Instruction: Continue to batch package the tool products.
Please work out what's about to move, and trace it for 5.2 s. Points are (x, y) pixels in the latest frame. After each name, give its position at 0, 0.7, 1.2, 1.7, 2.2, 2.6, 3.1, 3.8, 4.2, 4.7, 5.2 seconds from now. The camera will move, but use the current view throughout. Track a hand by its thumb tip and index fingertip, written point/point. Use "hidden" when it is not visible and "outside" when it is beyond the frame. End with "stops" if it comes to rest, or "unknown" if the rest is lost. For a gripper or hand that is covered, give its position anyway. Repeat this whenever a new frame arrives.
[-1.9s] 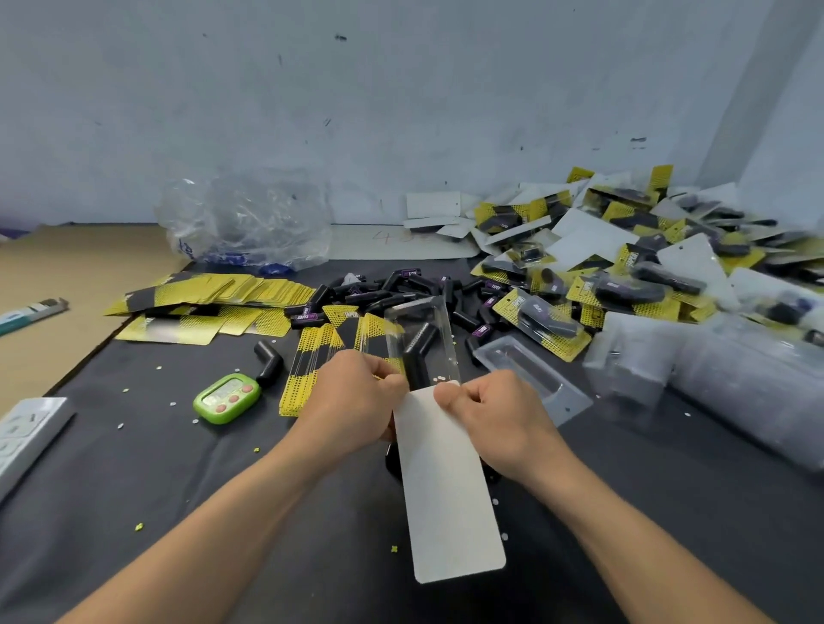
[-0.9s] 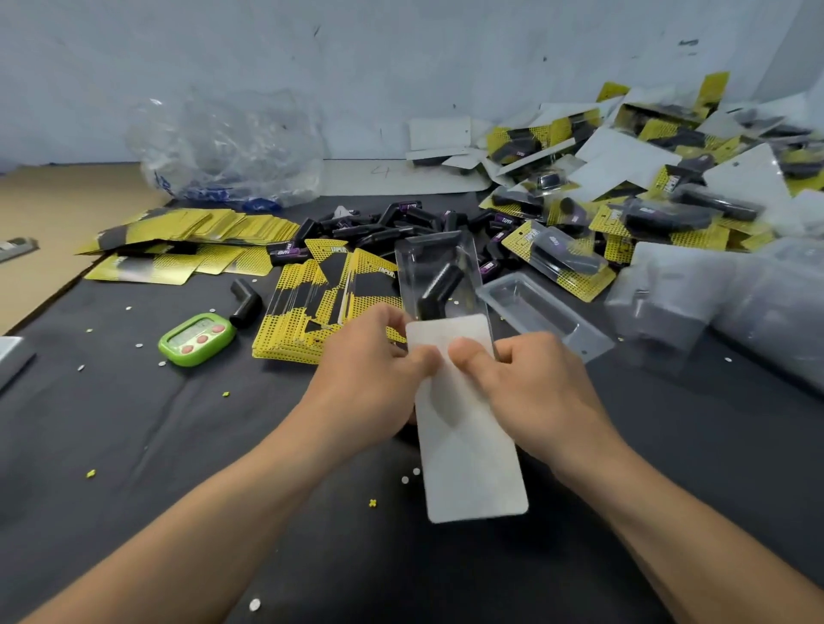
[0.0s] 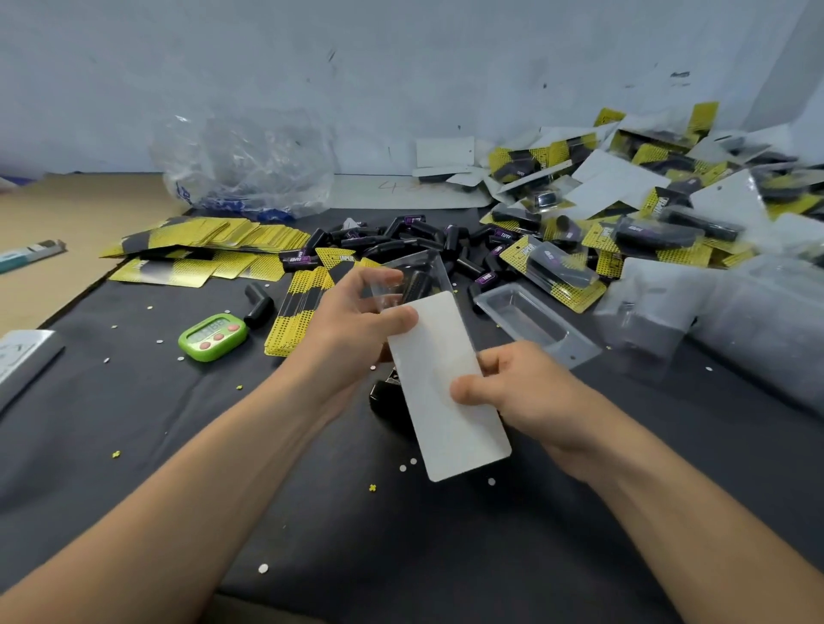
yellow backing card with white reverse: (445, 386) (423, 353) (420, 308) (367, 315) (329, 274) (358, 261) (374, 276) (381, 282) (344, 281) (402, 289) (708, 234)
clear plastic blister shell: (418, 286) (420, 295) (422, 302) (369, 317) (332, 274) (360, 264) (376, 278) (383, 284) (346, 282) (403, 289) (711, 229)
black angled tool: (417, 283) (422, 286) (425, 289) (375, 301) (334, 271) (357, 269) (371, 279) (376, 280) (345, 272) (401, 267) (715, 226)
black stapler: (390, 403) (390, 403) (390, 403) (414, 397) (418, 374) (417, 389) (419, 389) (431, 401) (450, 401) (457, 394) (457, 394)
left hand: (414, 315)/(406, 278) (387, 299)/(375, 307) (440, 299)/(443, 316) (381, 318)/(364, 305) (331, 297)/(334, 278) (355, 296)/(366, 267) (367, 310)/(377, 275) (373, 310)/(384, 278) (344, 291)/(344, 278) (394, 279)/(398, 272) (383, 309)/(389, 285)
right hand: (446, 392)/(442, 399) (443, 384)/(457, 415) (458, 370)/(469, 383) (404, 401)/(432, 331) (388, 392)/(423, 354) (388, 392)/(409, 356) (392, 392)/(408, 357) (399, 378)/(408, 362) (408, 357)/(432, 386) (421, 318)/(424, 341) (518, 270)/(526, 239)

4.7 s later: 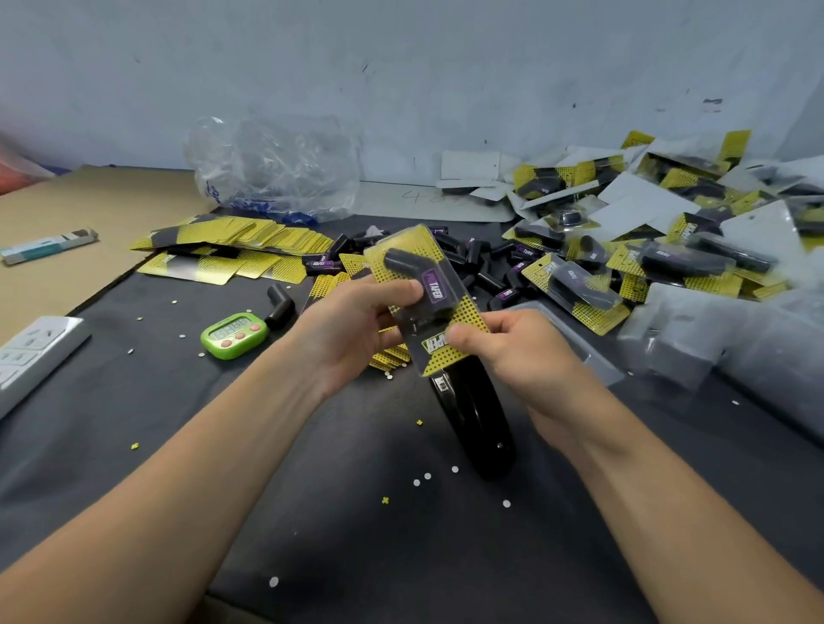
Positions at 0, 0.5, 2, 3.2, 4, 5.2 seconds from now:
yellow backing card with white reverse: (425, 300) (749, 268) stops
clear plastic blister shell: (426, 300) (753, 263) stops
black angled tool: (426, 278) (758, 260) stops
clear plastic blister shell: (573, 340) (553, 345) (422, 275) (363, 283) (415, 345) (441, 333)
black angled tool: hidden hidden hidden (484, 279) (444, 312) (430, 329)
clear plastic blister shell: hidden hidden (504, 235) (590, 341) stops
left hand: (420, 290)/(423, 282) (404, 318)/(412, 295) (414, 273)/(405, 265) (319, 243)/(376, 273) (413, 296)/(428, 296) (442, 352)/(452, 283)
right hand: (444, 331)/(446, 354) (544, 288)/(552, 258) (504, 266)/(509, 265) (497, 288)/(482, 271) (460, 323)/(450, 294) (440, 309)/(437, 302)

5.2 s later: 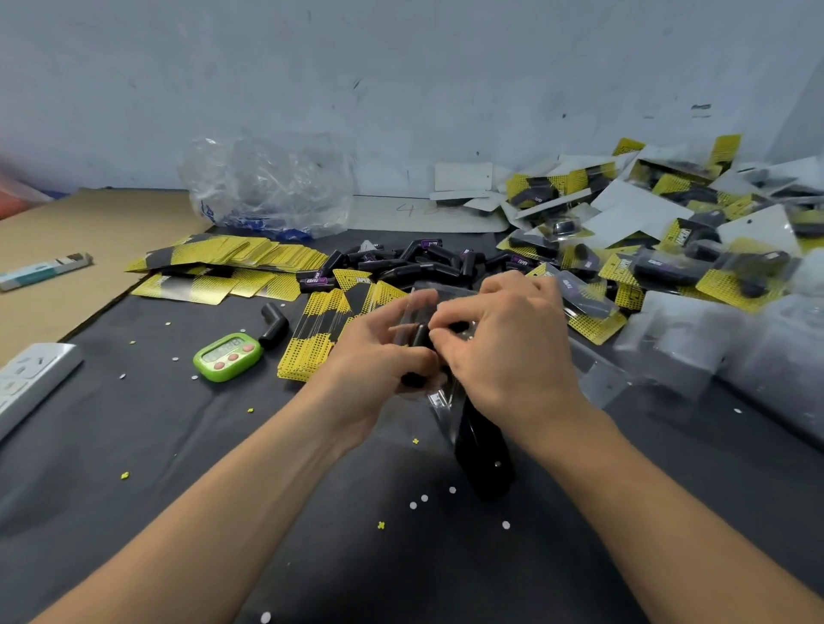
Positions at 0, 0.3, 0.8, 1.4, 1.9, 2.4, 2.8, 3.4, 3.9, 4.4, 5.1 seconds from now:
clear plastic blister shell: (431, 354) (430, 343) (401, 329) (332, 289) (337, 289) (372, 284) (384, 276) (414, 279) (415, 293) (417, 294) (424, 298)
black angled tool: (422, 347) (426, 322) (399, 307) (328, 286) (334, 287) (367, 289) (377, 271) (410, 272) (406, 290) (411, 293) (418, 294)
yellow backing card with white reverse: hidden hidden hidden (391, 324) (436, 298) (452, 342) (432, 431) (432, 408) (435, 425) (447, 422) (455, 421)
left hand: (436, 370)/(444, 299) (441, 359)/(431, 284) (404, 324)/(390, 281) (342, 308)/(320, 270) (348, 307)/(328, 266) (378, 299)/(354, 258) (386, 283)/(382, 257) (394, 306)/(384, 274) (394, 314)/(383, 295) (390, 324)/(391, 292) (397, 333)/(400, 286)
right hand: (432, 327)/(428, 320) (449, 299)/(466, 285) (459, 308)/(461, 305) (406, 371)/(396, 311) (464, 303)/(446, 302) (454, 262)/(454, 288) (401, 314)/(442, 342) (454, 304)/(480, 355) (435, 311)/(473, 364) (450, 318)/(481, 356) (449, 309)/(489, 363)

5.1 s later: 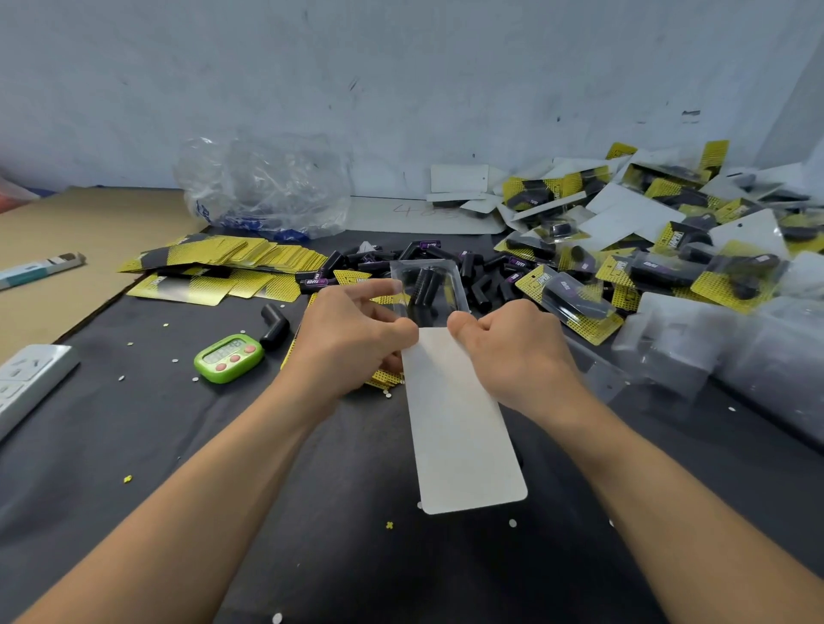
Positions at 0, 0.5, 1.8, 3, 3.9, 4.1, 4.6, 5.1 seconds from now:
clear plastic blister shell: (429, 299) (453, 303) (440, 280) (432, 266) hidden hidden (403, 293) (411, 297)
black angled tool: (424, 295) (441, 306) (437, 285) (434, 270) hidden hidden (407, 289) (408, 283)
yellow backing card with white reverse: (461, 421) (449, 444) (461, 402) (442, 370) (430, 326) (413, 311) (387, 293) (409, 300)
left hand: (402, 333)/(405, 287) (412, 343)/(425, 288) (409, 338)/(410, 274) (416, 335)/(404, 271) (390, 287)/(394, 294) (369, 276)/(380, 291) (407, 278)/(423, 303) (403, 292)/(405, 289)
right hand: (453, 309)/(494, 363) (450, 274)/(465, 277) (444, 345)/(445, 306) (433, 310)/(437, 307) (437, 323)/(444, 310) (451, 334)/(459, 336) (431, 352)/(429, 353) (449, 328)/(447, 331)

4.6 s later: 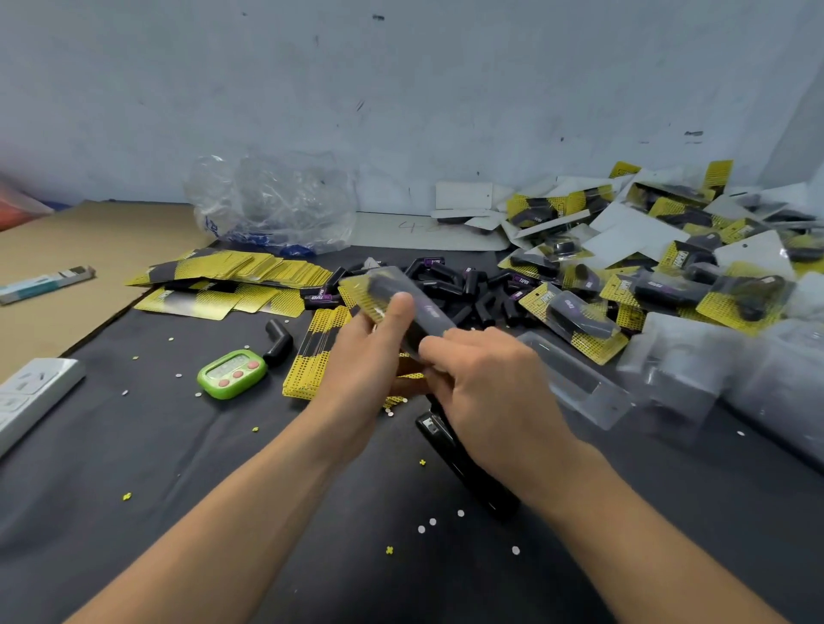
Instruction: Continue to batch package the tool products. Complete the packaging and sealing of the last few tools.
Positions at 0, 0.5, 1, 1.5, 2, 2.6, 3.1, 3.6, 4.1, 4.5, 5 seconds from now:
black stapler: (463, 461) (463, 461) (470, 445) (435, 437) (442, 422) (446, 423) (448, 428) (453, 435) (463, 453) (472, 444) (472, 444)
clear plastic blister shell: (406, 313) (414, 316) (382, 320) (356, 311) (369, 307) (385, 319) (390, 323) (393, 327) (364, 321) (408, 330) (489, 268)
black angled tool: (409, 309) (411, 302) (377, 314) (351, 305) (361, 304) (378, 315) (383, 318) (387, 322) (362, 314) (402, 321) (490, 261)
yellow backing card with white reverse: (390, 313) (412, 319) (379, 318) (354, 307) (369, 303) (385, 315) (391, 319) (395, 323) (362, 320) (405, 328) (484, 268)
left hand: (410, 298)/(426, 322) (406, 311)/(408, 308) (375, 305)/(369, 302) (351, 298)/(339, 296) (360, 299)/(359, 289) (379, 314)/(385, 302) (383, 317)/(388, 303) (386, 319)/(393, 307) (352, 301)/(352, 303) (397, 309)/(402, 303) (401, 297)/(399, 301)
right hand: (433, 373)/(431, 374) (452, 348)/(450, 351) (455, 372)/(481, 430) (394, 440)/(424, 430) (421, 440)/(419, 384) (423, 431)/(423, 378) (417, 426)/(422, 381) (413, 415)/(426, 386) (412, 439)/(426, 434) (428, 363)/(435, 378) (487, 306)/(494, 313)

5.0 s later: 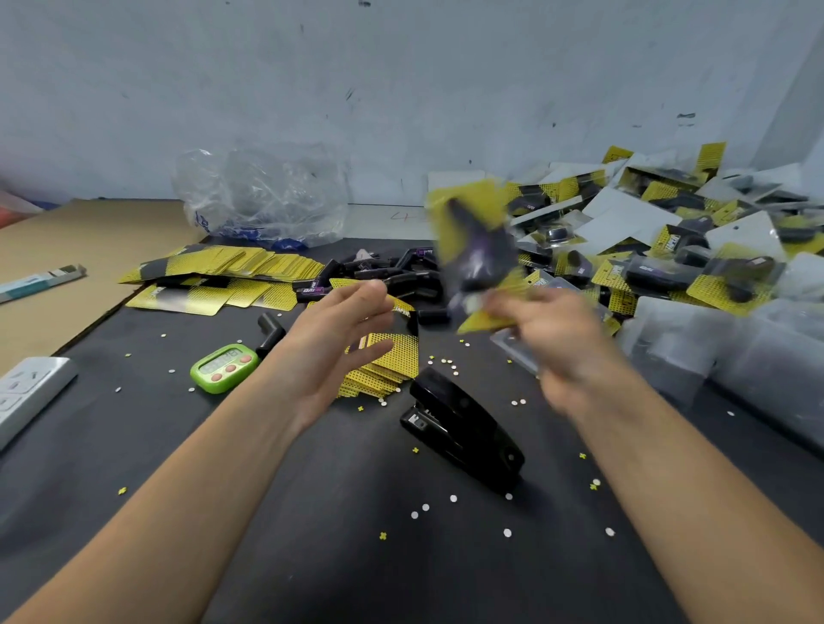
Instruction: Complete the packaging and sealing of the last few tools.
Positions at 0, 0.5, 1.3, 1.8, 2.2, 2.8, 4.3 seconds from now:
clear plastic blister shell: (478, 255) (758, 284) (758, 284) hidden hidden hidden hidden
black angled tool: (479, 248) (761, 284) (761, 284) hidden hidden hidden hidden
yellow backing card with white reverse: (475, 256) (738, 292) stops
clear plastic blister shell: (518, 350) (523, 342) (408, 290) (367, 297) (364, 315) (364, 312) (371, 365)
black angled tool: hidden (439, 312) (439, 312) (439, 312) (442, 313) (444, 337) (408, 322)
left hand: (390, 286)/(388, 290) (378, 344)/(393, 318) (418, 298)/(402, 272) (349, 263)/(367, 273) (356, 275)/(371, 287) (355, 275)/(375, 282) (431, 305)/(443, 303)
right hand: (476, 293)/(483, 300) (511, 365)/(506, 350) (417, 290)/(391, 281) (476, 319)/(468, 302) (476, 328)/(457, 294) (471, 347)/(462, 333) (425, 344)/(426, 318)

